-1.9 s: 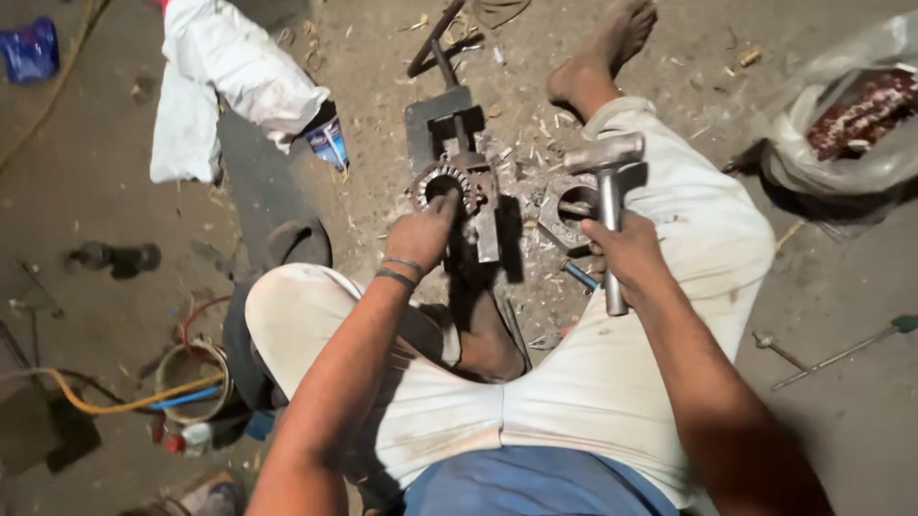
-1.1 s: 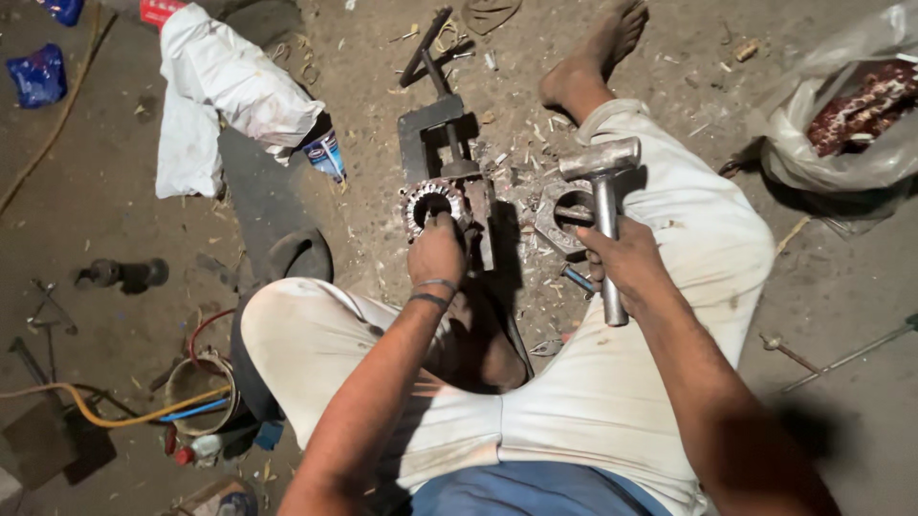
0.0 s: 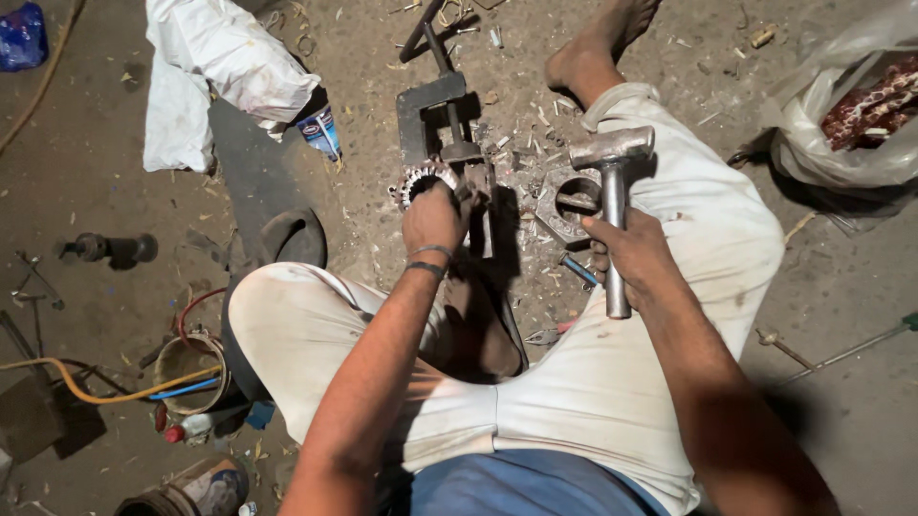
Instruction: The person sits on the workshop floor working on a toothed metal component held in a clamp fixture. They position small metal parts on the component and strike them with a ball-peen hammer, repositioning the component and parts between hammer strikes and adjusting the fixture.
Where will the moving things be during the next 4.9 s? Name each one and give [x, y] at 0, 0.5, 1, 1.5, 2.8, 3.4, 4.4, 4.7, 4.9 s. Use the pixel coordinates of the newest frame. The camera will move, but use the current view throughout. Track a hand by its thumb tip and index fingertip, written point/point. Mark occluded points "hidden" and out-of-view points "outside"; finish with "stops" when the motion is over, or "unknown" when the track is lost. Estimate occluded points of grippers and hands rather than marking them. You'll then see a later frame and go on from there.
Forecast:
steel hammer: [614, 201] [610, 205] [612, 206] [614, 203] [593, 207] [592, 208] [702, 142] [551, 212] [578, 203]
flat steel chisel: hidden hidden [434, 215] [435, 213] [421, 157] [411, 153] [460, 170] [441, 167] [424, 161]
left hand: [470, 205]/[448, 206] [472, 206]/[452, 198] [431, 233]/[437, 221] [437, 227]/[439, 224] [440, 164]/[433, 153] [428, 159]/[426, 151] [449, 188]/[454, 156] [443, 181]/[441, 156] [436, 171]/[435, 155]
right hand: [583, 221]/[596, 227] [582, 225]/[594, 232] [585, 226]/[595, 232] [585, 223]/[595, 230] [569, 225]/[581, 231] [568, 228]/[581, 233] [536, 172]/[552, 179] [537, 240]/[547, 239] [554, 226]/[563, 235]

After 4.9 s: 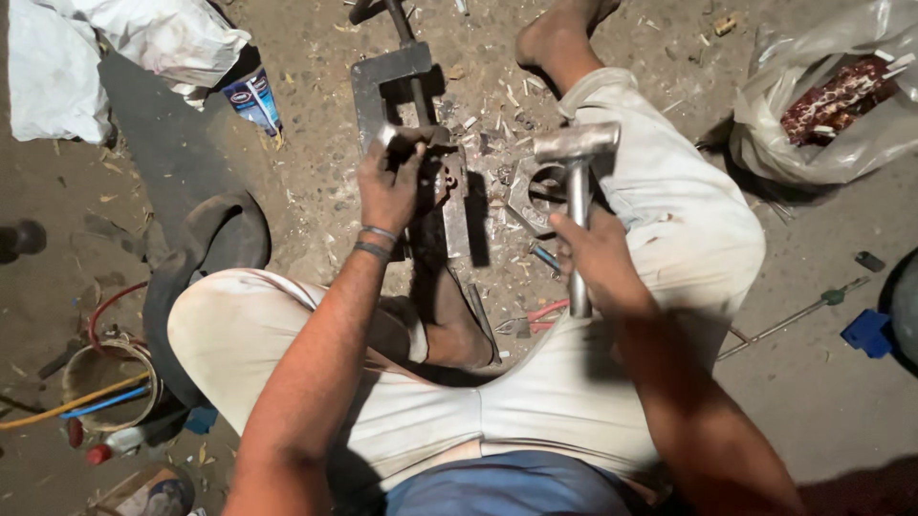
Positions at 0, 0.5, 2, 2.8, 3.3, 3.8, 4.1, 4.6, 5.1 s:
steel hammer: [577, 193] [573, 188] [898, 147] [590, 167] [588, 178] [586, 178] [611, 158] [566, 156] [600, 187]
flat steel chisel: [404, 140] [363, 143] [441, 151] [387, 164] [394, 152] [423, 152] [446, 151] [463, 153] [382, 163]
left hand: [417, 152]/[417, 134] [387, 137]/[389, 134] [442, 167]/[438, 132] [410, 167]/[405, 154] [419, 157]/[416, 149] [433, 171]/[430, 143] [447, 172]/[448, 137] [452, 171]/[458, 143] [409, 169]/[401, 156]
right hand: [552, 218]/[559, 227] [549, 212]/[561, 218] [788, 118]/[784, 104] [565, 190]/[573, 195] [563, 197]/[572, 202] [560, 202]/[571, 208] [578, 194]/[586, 177] [538, 205]/[563, 186] [572, 210]/[584, 219]

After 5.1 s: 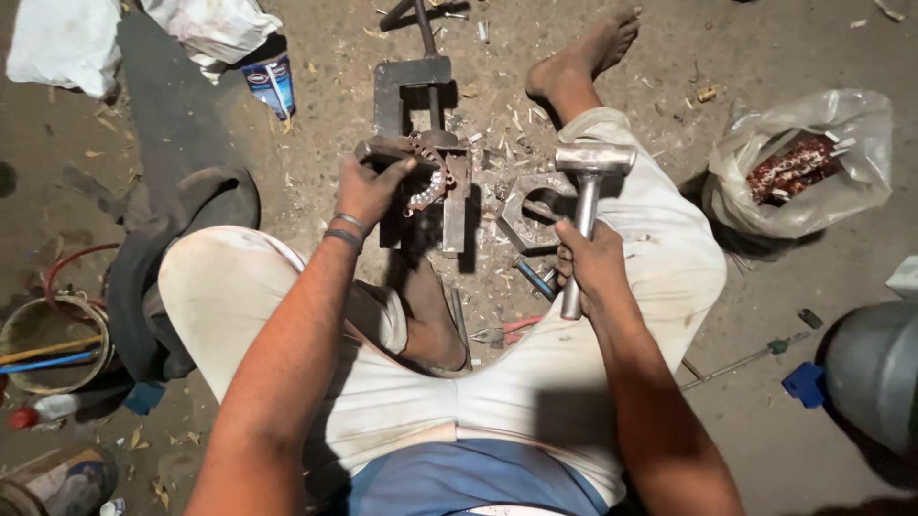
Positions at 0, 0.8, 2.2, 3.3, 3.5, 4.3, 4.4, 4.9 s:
steel hammer: [587, 206] [585, 209] [567, 218] [567, 227] [569, 226] [561, 228] stops
flat steel chisel: [390, 152] [397, 148] [407, 156] [407, 184] [407, 177] [408, 143] [413, 143] [429, 150]
left hand: [414, 161]/[408, 149] [423, 160]/[419, 150] [419, 174]/[423, 154] [403, 205]/[405, 204] [423, 206]/[422, 204] [429, 147]/[418, 118] [434, 151]/[436, 130] [443, 159]/[450, 147]
right hand: [559, 224]/[569, 235] [559, 224]/[566, 232] [540, 238]/[548, 247] [542, 240]/[547, 244] [545, 239]/[550, 243] [539, 240]/[542, 243] stops

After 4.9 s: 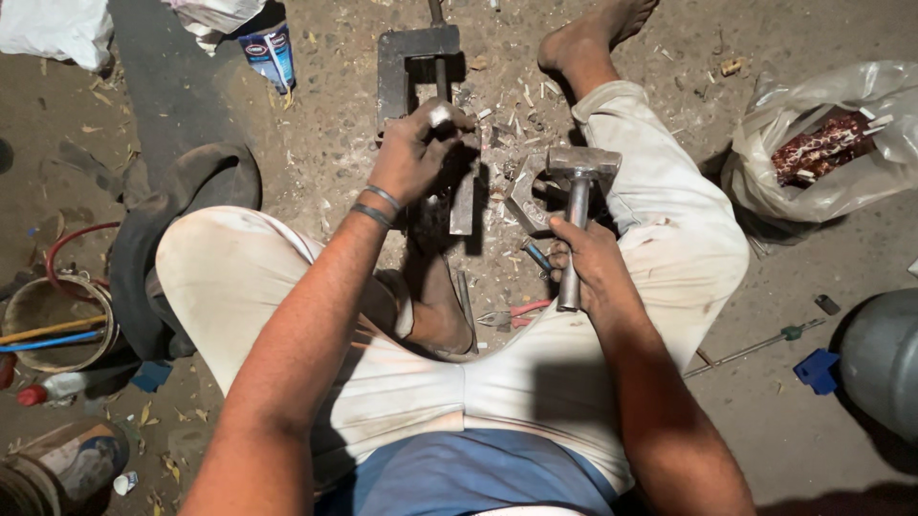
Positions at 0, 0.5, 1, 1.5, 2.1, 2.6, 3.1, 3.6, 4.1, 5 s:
steel hammer: [578, 206] [807, 127] [545, 206] [619, 189] [605, 191] [605, 195] [608, 182] [556, 202] [549, 219] [580, 214]
toothed metal stator ring: [427, 155] [427, 155] [427, 155] [427, 155] [427, 155] [440, 168] [436, 182] hidden hidden [409, 163]
flat steel chisel: [439, 125] [471, 131] [494, 198] [499, 235] [506, 280] stops
left hand: [455, 133]/[463, 120] [458, 154]/[468, 124] [463, 178]/[476, 171] [456, 170]/[472, 156] [447, 228]/[437, 226] [450, 196]/[439, 175] [455, 194]/[449, 182] [461, 226]/[452, 208] [504, 224]/[493, 196] [414, 138]/[395, 124]
right hand: [553, 221]/[555, 224] [720, 150]/[745, 158] [539, 238]/[558, 224] [589, 210]/[599, 218] [581, 210]/[587, 216] [585, 209]/[584, 219] [590, 181]/[599, 197] [531, 192]/[531, 211] [514, 206]/[519, 224] [560, 213]/[565, 227]

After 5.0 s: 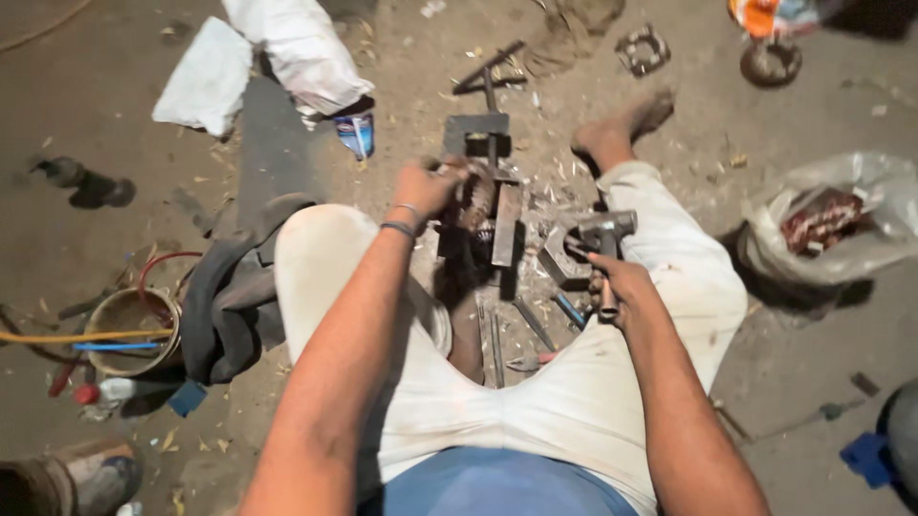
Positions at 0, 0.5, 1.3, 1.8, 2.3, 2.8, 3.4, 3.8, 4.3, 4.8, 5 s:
steel hammer: [607, 254] [610, 246] [609, 246] [611, 246] [613, 245] [608, 246] [618, 243] stops
toothed metal stator ring: [463, 191] [475, 203] [472, 216] [474, 215] [481, 205] stops
flat steel chisel: [532, 322] [532, 322] [532, 322] [532, 322] [532, 322] [532, 322] [532, 317] [532, 314] [532, 310] [532, 238] [484, 168]
left hand: [471, 169]/[455, 163] [454, 176]/[456, 187] [460, 205]/[436, 195] [468, 206]/[437, 197] [486, 341]/[481, 324] [529, 277]/[501, 268] [582, 216]/[583, 211] [578, 269]/[564, 265] [560, 315]/[532, 317] [545, 262]/[546, 258] [503, 179]/[494, 172]
right hand: [588, 252]/[593, 266] [593, 254]/[598, 266] [594, 256]/[598, 267] [597, 256]/[601, 268] [598, 254]/[598, 265] [586, 257]/[586, 272] [598, 253]/[597, 265] stops

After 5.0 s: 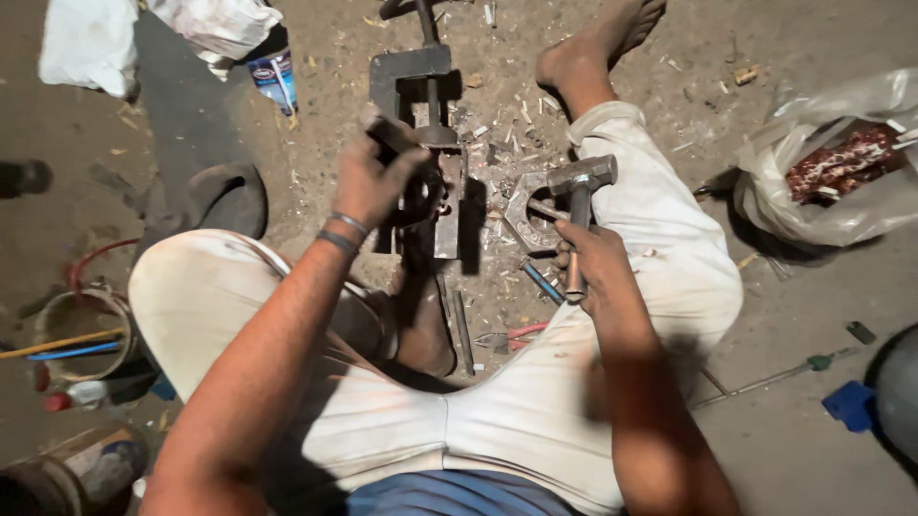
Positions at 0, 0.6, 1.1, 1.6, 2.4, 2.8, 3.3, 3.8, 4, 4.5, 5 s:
steel hammer: [579, 214] [571, 213] [597, 161] [489, 184] [545, 183] [548, 183] [611, 155] [613, 174] [770, 216] [532, 209] [570, 189]
flat steel chisel: [397, 140] [400, 149] [431, 153] [450, 173] [446, 176] [365, 136] [409, 145] [438, 168] [453, 177] [448, 174] [430, 187]
left hand: [423, 153]/[412, 142] [420, 161]/[409, 146] [431, 180]/[431, 145] [432, 182]/[433, 154] [434, 192]/[434, 161] [397, 134]/[397, 140] [425, 160]/[412, 145] [433, 187]/[432, 161] [440, 193]/[440, 161] [437, 190]/[436, 159] [432, 189]/[436, 159]
right hand: [559, 223]/[563, 239] [555, 228]/[558, 240] [560, 215]/[570, 206] [497, 225]/[516, 209] [514, 233]/[523, 240] [524, 233]/[530, 232] [574, 187]/[578, 201] [570, 207]/[577, 212] [677, 205]/[640, 232] [506, 242]/[518, 238] [539, 219]/[550, 229]

